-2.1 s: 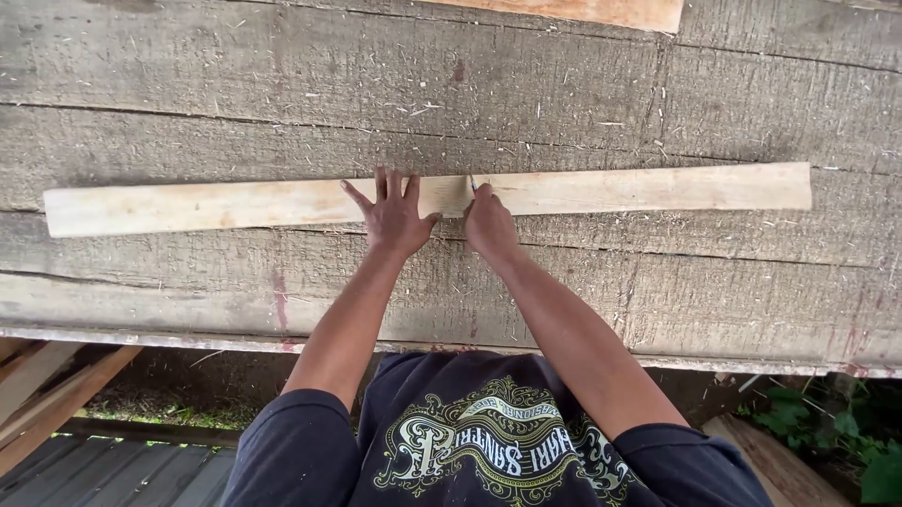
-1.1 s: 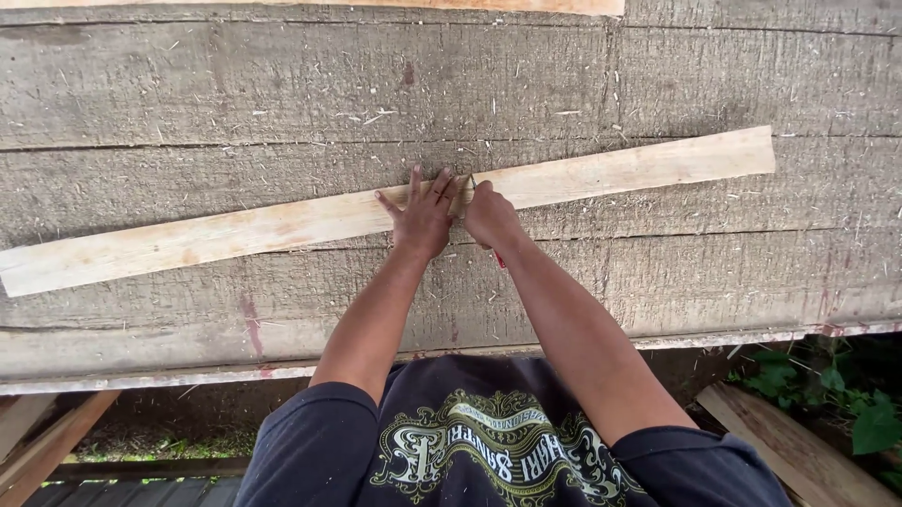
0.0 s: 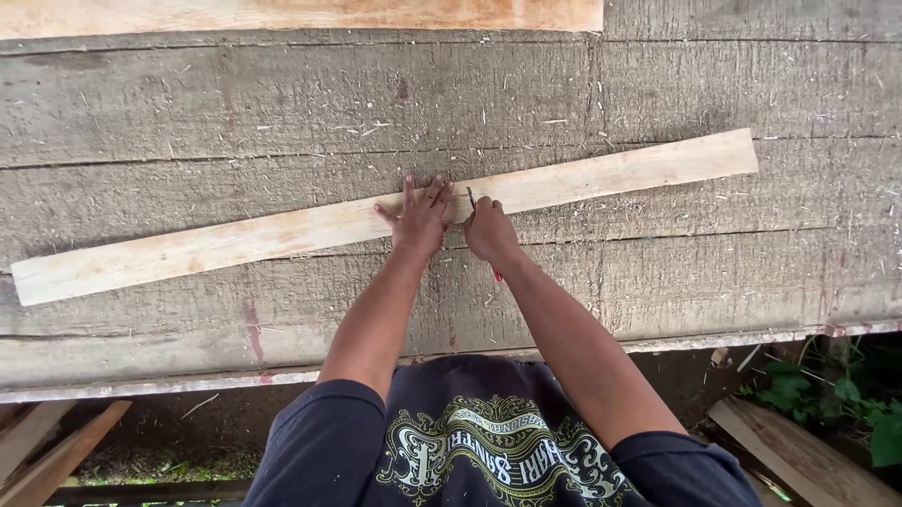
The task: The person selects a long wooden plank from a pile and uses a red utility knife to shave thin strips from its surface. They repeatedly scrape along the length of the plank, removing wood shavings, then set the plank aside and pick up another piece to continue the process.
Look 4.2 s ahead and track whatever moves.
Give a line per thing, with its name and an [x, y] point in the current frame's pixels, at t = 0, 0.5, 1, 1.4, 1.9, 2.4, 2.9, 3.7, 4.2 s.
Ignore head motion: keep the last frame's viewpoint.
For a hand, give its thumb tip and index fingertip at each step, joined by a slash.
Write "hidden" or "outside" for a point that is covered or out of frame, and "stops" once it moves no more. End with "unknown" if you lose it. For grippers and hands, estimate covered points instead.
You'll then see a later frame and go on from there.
long pale wooden plank: [395, 213] [394, 214] [393, 212] [390, 210] [388, 214] [394, 221] [407, 247] [375, 231] [380, 232]
red utility knife: [478, 217] [474, 213] [477, 224] [479, 238] [492, 270] [537, 247] [529, 257] [577, 264] [571, 242]
left hand: [444, 226]/[448, 188] [446, 226]/[450, 188] [445, 224]/[448, 188] [448, 220]/[447, 186] [447, 222]/[443, 181] [453, 209]/[450, 212] [472, 278]/[475, 234] [403, 251]/[423, 235] [515, 268]/[516, 219]
right hand: [472, 216]/[479, 216] [470, 211]/[475, 211] [469, 221]/[473, 223] [471, 254]/[477, 251] [482, 258]/[483, 261] [541, 216]/[548, 227] [541, 226]/[543, 241] [582, 240]/[595, 246] [582, 214]/[585, 221]

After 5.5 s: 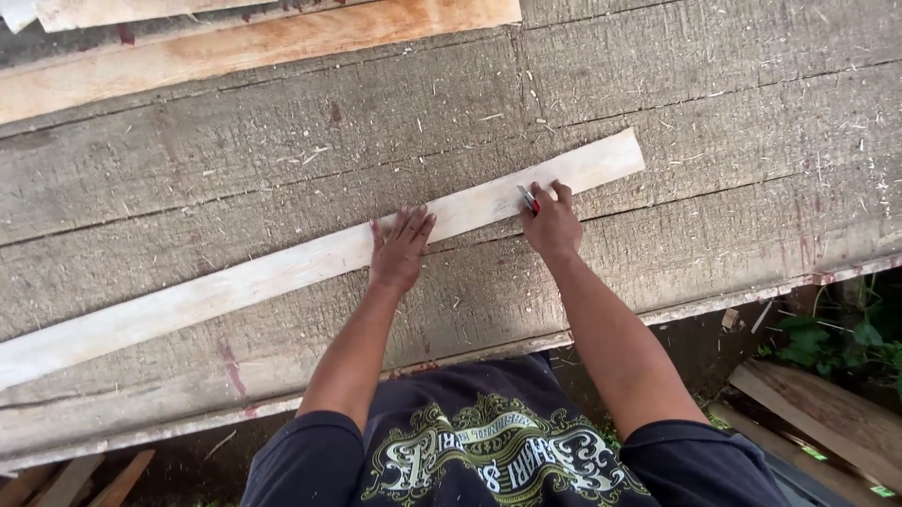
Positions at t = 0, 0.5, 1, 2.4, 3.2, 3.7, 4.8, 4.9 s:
long pale wooden plank: [335, 253] [303, 263] [295, 264] [293, 335] [320, 381] [316, 387] [266, 378] [253, 381]
red utility knife: [534, 207] [492, 239] [461, 236] [465, 303] [479, 348] [479, 355] [335, 354] [324, 359]
left hand: [424, 249]/[434, 217] [371, 266]/[355, 227] [351, 274]/[353, 240] [347, 342]/[345, 305] [356, 382]/[357, 349] [342, 399]/[336, 360] [216, 398]/[219, 375] [211, 403]/[209, 379]
right hand: [521, 207]/[534, 188] [490, 241]/[484, 208] [456, 247]/[450, 221] [466, 327]/[449, 287] [481, 362]/[467, 330] [472, 368]/[471, 331] [325, 361]/[332, 346] [314, 366]/[322, 352]

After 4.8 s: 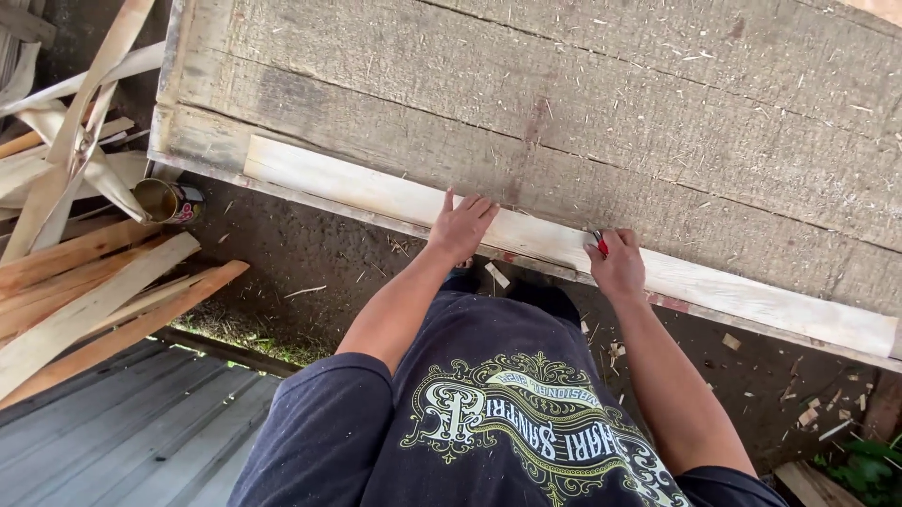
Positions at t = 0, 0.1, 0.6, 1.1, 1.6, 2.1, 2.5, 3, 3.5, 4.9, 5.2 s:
long pale wooden plank: [528, 235] [516, 232] [450, 215] [450, 214] [493, 225] [516, 228] [527, 235] [537, 236] [523, 233] [582, 246] [599, 253]
red utility knife: [602, 246] [591, 245] [536, 234] [517, 237] [641, 270] [668, 286] [732, 304] [730, 300] [742, 296] [777, 301] [797, 297]
left hand: [479, 229]/[495, 210] [472, 231]/[485, 209] [429, 220]/[431, 192] [425, 215]/[415, 184] [501, 256]/[516, 221] [525, 254]/[527, 227] [577, 279]/[590, 248] [598, 281]/[589, 247] [617, 267]/[594, 254] [796, 327]/[747, 300] [817, 328]/[759, 307]
right hand: [588, 248]/[600, 238] [577, 247]/[589, 239] [523, 240]/[532, 222] [509, 243]/[517, 213] [625, 262]/[661, 254] [660, 282]/[673, 279] [721, 299]/[743, 293] [723, 297]/[740, 295] [737, 295]/[740, 298] [775, 318]/[768, 296] [800, 316]/[787, 297]

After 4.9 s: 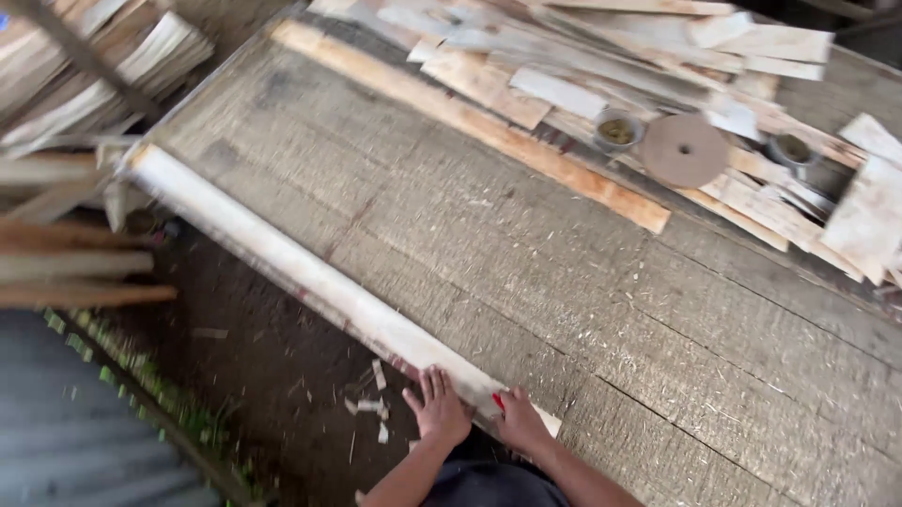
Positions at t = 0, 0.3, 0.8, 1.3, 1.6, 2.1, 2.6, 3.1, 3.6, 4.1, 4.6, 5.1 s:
long pale wooden plank: [313, 275] [319, 280] [365, 312] [382, 321] [376, 320] [385, 326] stops
red utility knife: [499, 401] [507, 396] [490, 369] [482, 368] [485, 370] [498, 380] [514, 390] [504, 381] [508, 383] [519, 392] [533, 401] [549, 410]
left hand: [469, 403]/[440, 369] [496, 417]/[456, 385] [504, 419]/[465, 376] [501, 416]/[460, 374] [500, 416]/[460, 373] [499, 414]/[459, 373] [499, 415]/[458, 373] [500, 415]/[467, 369] stops
right hand: [491, 414]/[496, 396] [501, 412]/[502, 397] [490, 379]/[493, 366] [485, 382]/[490, 369] [491, 386]/[496, 374] [505, 394]/[509, 384] [522, 407]/[526, 397] [511, 397]/[514, 384] [518, 400]/[519, 389] [531, 412]/[532, 402] [548, 419]/[547, 411] [564, 432]/[562, 421]

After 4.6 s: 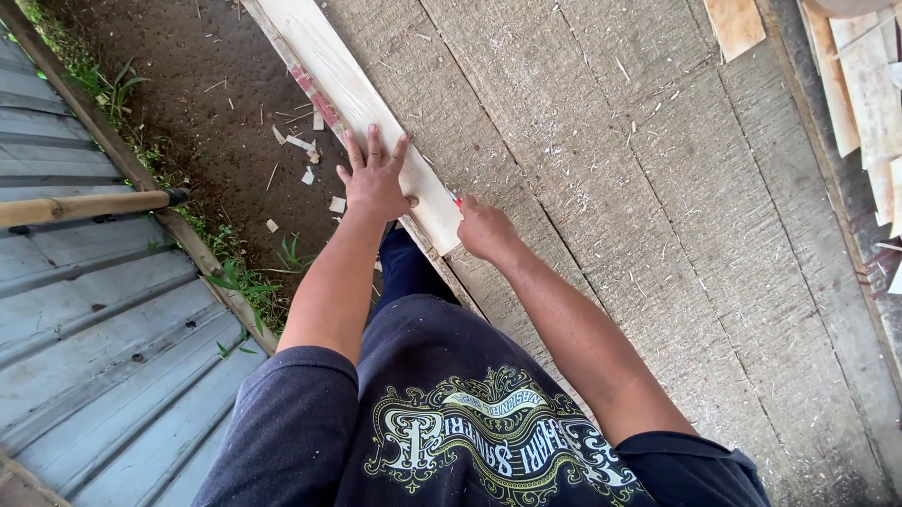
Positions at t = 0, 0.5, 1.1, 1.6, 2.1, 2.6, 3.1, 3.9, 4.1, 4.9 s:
long pale wooden plank: [296, 21] [298, 20] [306, 30] [300, 24] [306, 31] [304, 32] [314, 41] [308, 34] [300, 20] outside
red utility knife: [459, 204] [472, 220] [487, 243] [469, 217] [475, 228] [487, 245] [477, 227] [488, 247] [494, 249] [469, 210]
right hand: [466, 229]/[469, 221] [476, 247]/[480, 236] [487, 272]/[494, 261] [467, 239]/[476, 231] [478, 258]/[484, 245] [492, 274]/[497, 263] [481, 253]/[487, 244] [490, 272]/[494, 263] [495, 274]/[500, 265] [468, 232]/[479, 216]

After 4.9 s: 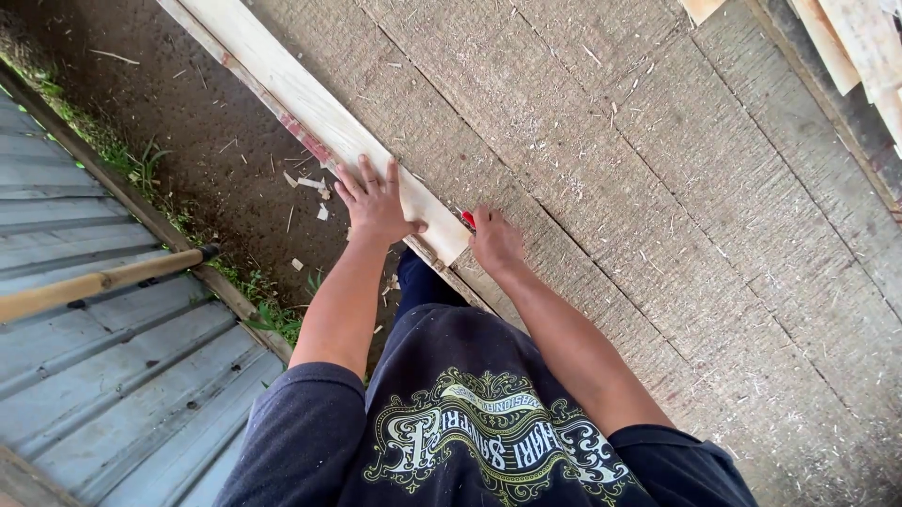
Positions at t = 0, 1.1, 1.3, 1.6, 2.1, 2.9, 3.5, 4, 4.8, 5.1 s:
long pale wooden plank: [257, 56] [243, 40] [234, 31] [231, 28] [226, 19] [217, 23] outside outside outside outside
red utility knife: [468, 220] [469, 224] [474, 207] [429, 173] [412, 176] [467, 197] [490, 293] [463, 303] [455, 225] [480, 200]
left hand: [423, 230]/[391, 161] [422, 231]/[392, 162] [423, 232]/[391, 162] [422, 232]/[392, 163] [423, 232]/[393, 168] [420, 232]/[389, 163] [337, 152]/[334, 112] [306, 139]/[314, 100] [311, 110]/[311, 79] [321, 94]/[316, 68]
right hand: [471, 241]/[478, 224] [473, 238]/[478, 227] [463, 220]/[472, 212] [425, 182]/[432, 172] [420, 192]/[423, 177] [452, 214]/[463, 206] [467, 297]/[479, 296] [446, 289]/[457, 302] [425, 227]/[449, 233] [453, 196]/[469, 199]

